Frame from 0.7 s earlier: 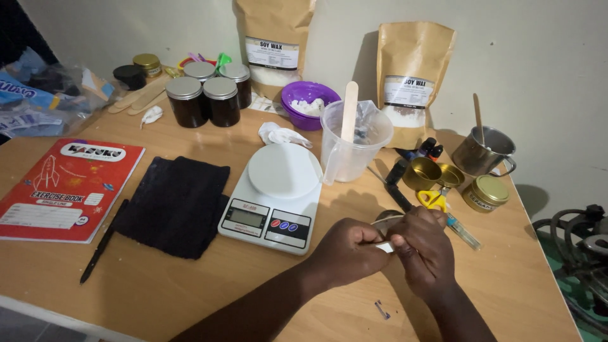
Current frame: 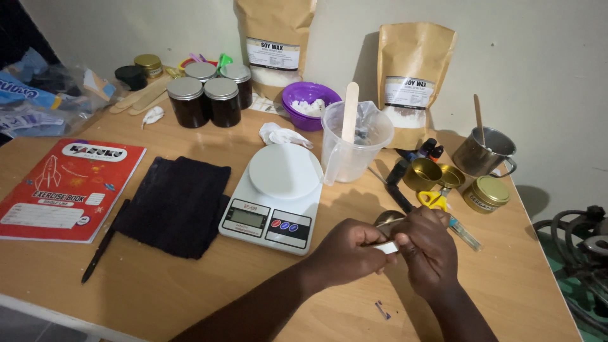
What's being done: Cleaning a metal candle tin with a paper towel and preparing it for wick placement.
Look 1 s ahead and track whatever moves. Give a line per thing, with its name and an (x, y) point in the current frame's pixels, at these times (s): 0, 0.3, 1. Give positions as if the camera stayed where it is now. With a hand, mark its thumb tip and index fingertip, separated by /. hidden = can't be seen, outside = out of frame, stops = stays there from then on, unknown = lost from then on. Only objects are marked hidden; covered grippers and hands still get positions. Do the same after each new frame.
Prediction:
left hand: (393, 255)/(383, 266) (380, 251)/(381, 271) (381, 259)/(385, 270)

